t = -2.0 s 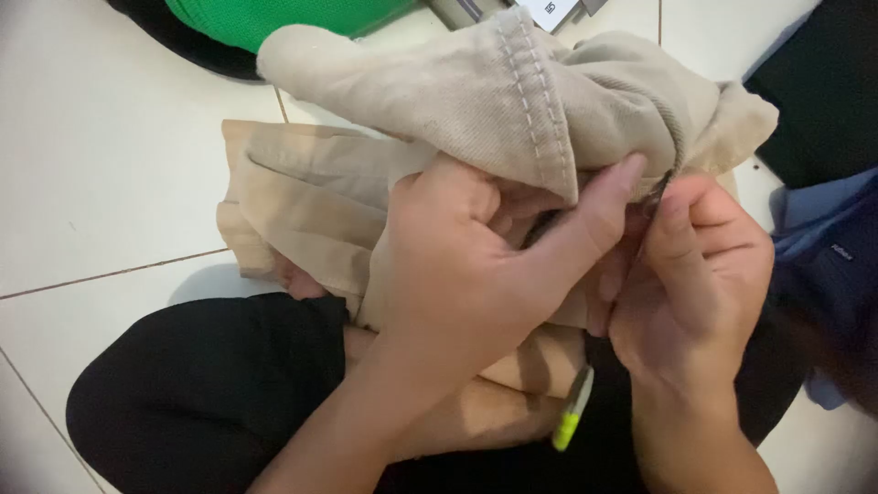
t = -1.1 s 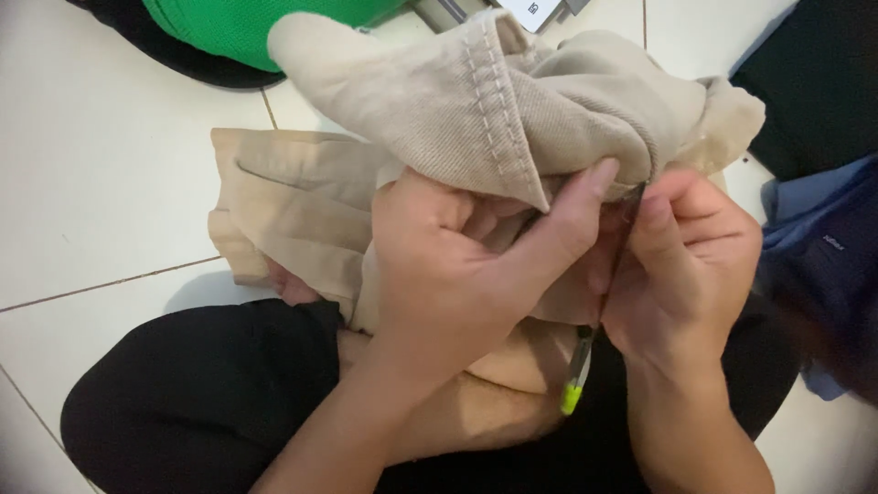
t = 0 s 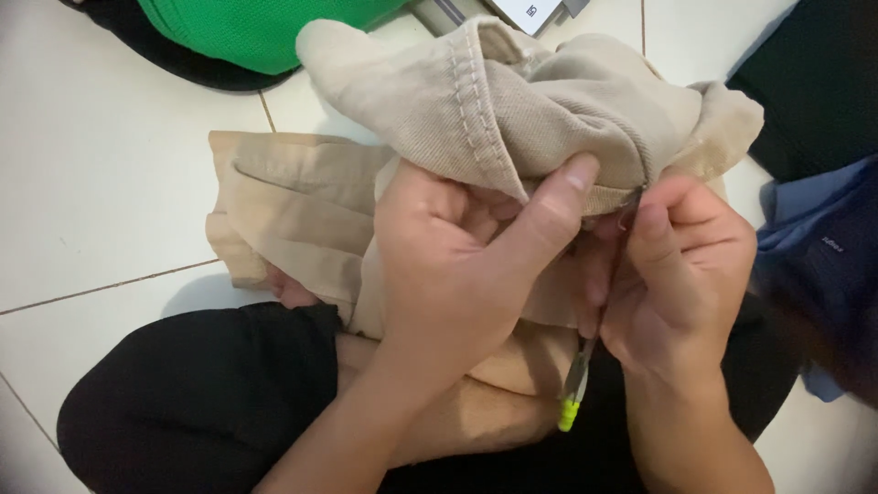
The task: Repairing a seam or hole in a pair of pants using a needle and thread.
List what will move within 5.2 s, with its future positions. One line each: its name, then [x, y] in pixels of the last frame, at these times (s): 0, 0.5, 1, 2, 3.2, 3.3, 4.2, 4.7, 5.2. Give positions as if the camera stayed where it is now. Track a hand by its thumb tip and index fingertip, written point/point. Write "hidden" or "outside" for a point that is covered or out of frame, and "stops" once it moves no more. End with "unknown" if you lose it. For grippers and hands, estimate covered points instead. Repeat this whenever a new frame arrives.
knife with lime-green handle: [604, 313] [601, 310] [640, 333] [640, 316] [594, 330] [591, 310] [630, 312] [628, 310] [595, 332]
left hand: [575, 181]/[548, 135] [577, 186]/[564, 154] [610, 204]/[575, 130] [606, 187]/[561, 158] [617, 174]/[579, 163] [599, 175]/[564, 152] [597, 179]/[570, 151] [586, 172]/[561, 140] [598, 180]/[577, 156]
right hand: [657, 207]/[632, 231] [654, 214]/[630, 242] [654, 175]/[663, 171] [651, 156]/[630, 167] [650, 183]/[639, 189] [656, 189]/[644, 200] [637, 170]/[630, 165] [647, 162]/[637, 170] [638, 204]/[661, 226]

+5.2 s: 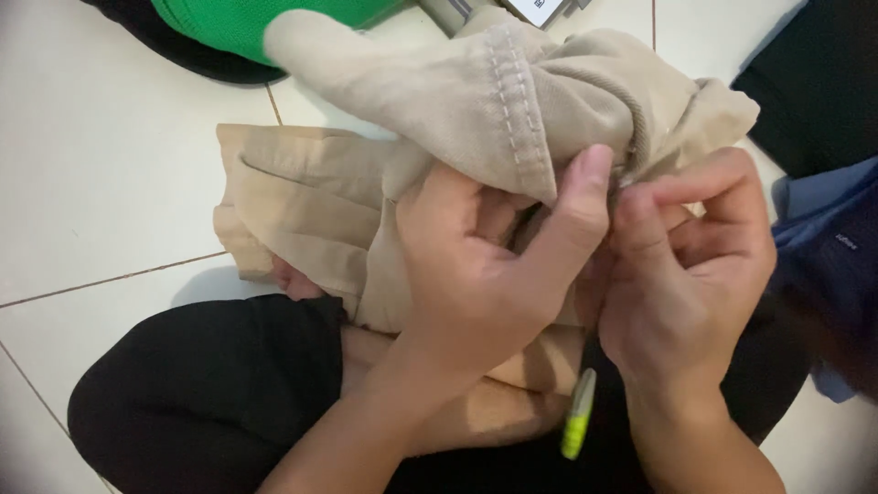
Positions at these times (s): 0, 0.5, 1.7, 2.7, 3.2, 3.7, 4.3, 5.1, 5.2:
beige pants: [477, 137] [482, 141] [462, 112] [472, 265] [492, 274] [522, 261] [452, 55] [488, 53] [488, 50]
knife with lime-green handle: [595, 332] [583, 327] [603, 326] [602, 434] [596, 453] [610, 309] [612, 288] [601, 302] [598, 303]
left hand: [597, 178]/[575, 154] [623, 189]/[592, 168] [584, 148]/[553, 123] [572, 347]/[550, 330] [550, 295]/[543, 306] [639, 95]/[629, 80] [663, 60]/[645, 88] [675, 75]/[665, 82] [673, 71]/[664, 72]
right hand: [637, 202]/[661, 224] [653, 184]/[671, 207] [617, 157]/[589, 174] [639, 308]/[612, 314] [634, 341]/[613, 336] [716, 110]/[667, 131] [719, 115]/[652, 154] [725, 132]/[666, 168] [725, 132]/[666, 168]

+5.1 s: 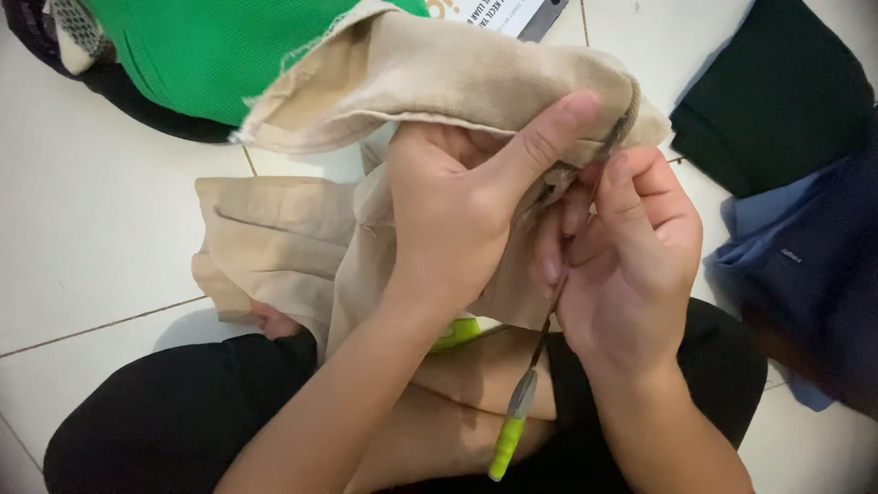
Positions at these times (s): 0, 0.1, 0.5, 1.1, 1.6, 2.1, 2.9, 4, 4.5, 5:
beige pants: [432, 103] [431, 101] [435, 104] [413, 99] [414, 110] [415, 101] [342, 136] [385, 130] [386, 124] [392, 128]
knife with lime-green handle: [550, 316] [548, 316] [547, 303] [606, 292] [607, 267] [608, 269] [522, 281] [539, 279] [546, 283] [561, 285]
left hand: [579, 116]/[575, 122] [576, 113]/[573, 115] [590, 122]/[585, 141] [573, 118]/[558, 116] [587, 148]/[571, 151] [572, 137]/[556, 124] [522, 128]/[480, 64] [554, 135]/[562, 151] [552, 142]/[552, 165] [554, 143]/[551, 141]
right hand: [636, 161]/[595, 193] [635, 161]/[595, 193] [637, 154]/[594, 187] [689, 180]/[645, 143] [616, 148]/[624, 155] [615, 146]/[614, 149] [593, 162]/[570, 177] [611, 125]/[571, 150] [626, 120]/[585, 143] [627, 121]/[577, 129]

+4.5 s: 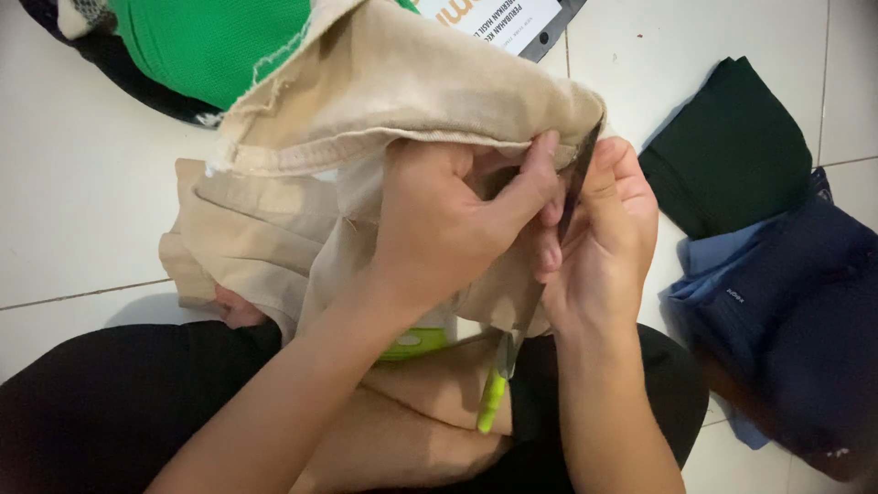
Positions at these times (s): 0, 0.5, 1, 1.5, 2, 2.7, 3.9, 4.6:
beige pants: [402, 121] [407, 126] [373, 166] [376, 153] [380, 156] [406, 126] [389, 156] [402, 165]
knife with lime-green handle: [535, 288] [548, 292] [580, 286] [569, 285] [567, 285] [578, 283] [564, 279] [579, 284]
left hand: [556, 154]/[553, 176] [557, 155]/[554, 154] [530, 130]/[525, 113] [567, 159]/[546, 133] [563, 148]/[547, 125] [553, 145]/[516, 134] [561, 139]/[553, 144] [583, 153]/[561, 153]
right hand: [622, 144]/[582, 162] [622, 146]/[576, 148] [701, 162]/[634, 171] [592, 160]/[573, 158] [589, 155]/[571, 163] [596, 160]/[579, 164] [667, 192]/[644, 191] [615, 161]/[606, 175]

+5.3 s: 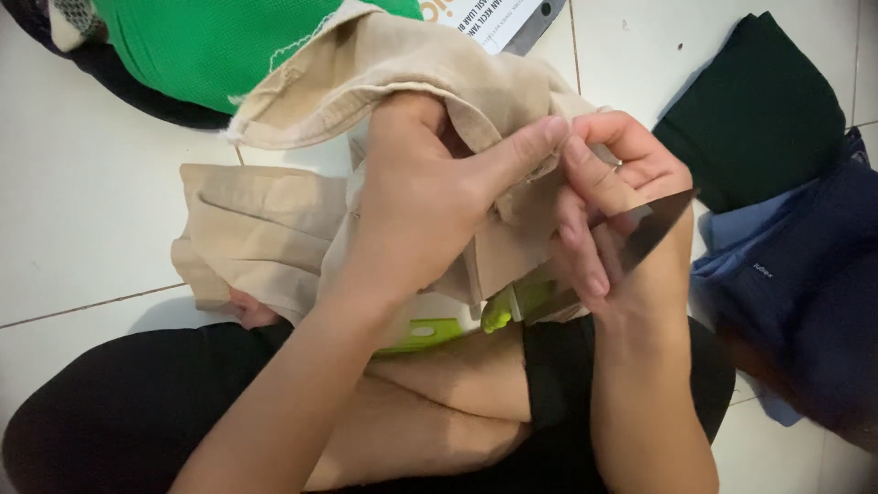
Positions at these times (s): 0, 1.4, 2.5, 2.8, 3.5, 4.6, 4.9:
beige pants: [453, 82] [403, 123] [422, 157] [420, 166] [426, 152] [403, 150] [402, 150]
knife with lime-green handle: [587, 270] [562, 318] [562, 307] [595, 289] [607, 291] [625, 275] [628, 274]
left hand: [552, 131]/[527, 137] [560, 142]/[567, 137] [568, 171]/[568, 192] [560, 183]/[547, 191] [589, 161]/[578, 136] [591, 167]/[537, 80] [588, 167]/[534, 75]
right hand: [584, 138]/[570, 142] [602, 157]/[600, 167] [639, 150]/[626, 174] [644, 144]/[639, 166] [637, 133]/[599, 137] [659, 124]/[617, 145] [656, 131]/[617, 151]

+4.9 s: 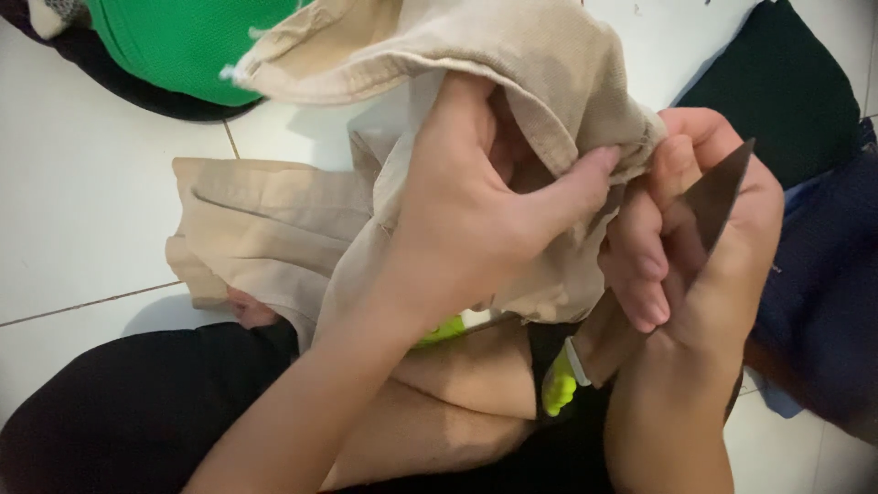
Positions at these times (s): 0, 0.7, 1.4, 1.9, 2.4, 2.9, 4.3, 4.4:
beige pants: [407, 144] [411, 145] [406, 149] [405, 151] [404, 151] [406, 148] [444, 144] [445, 144]
knife with lime-green handle: [649, 281] [599, 284] [597, 282] [634, 275] [631, 283] [634, 275] [591, 259] [595, 259]
left hand: [610, 166]/[554, 63] [602, 143]/[548, 100] [601, 149]/[563, 128] [603, 152]/[560, 133] [616, 144]/[559, 100] [609, 141]/[563, 103] [597, 158]/[589, 136] [598, 160]/[592, 137]
right hand: [687, 128]/[641, 149] [670, 155]/[638, 129] [641, 149]/[645, 126] [706, 155]/[668, 131] [667, 132]/[616, 138] [669, 126]/[622, 135] [658, 143]/[669, 136] [661, 135]/[673, 126]

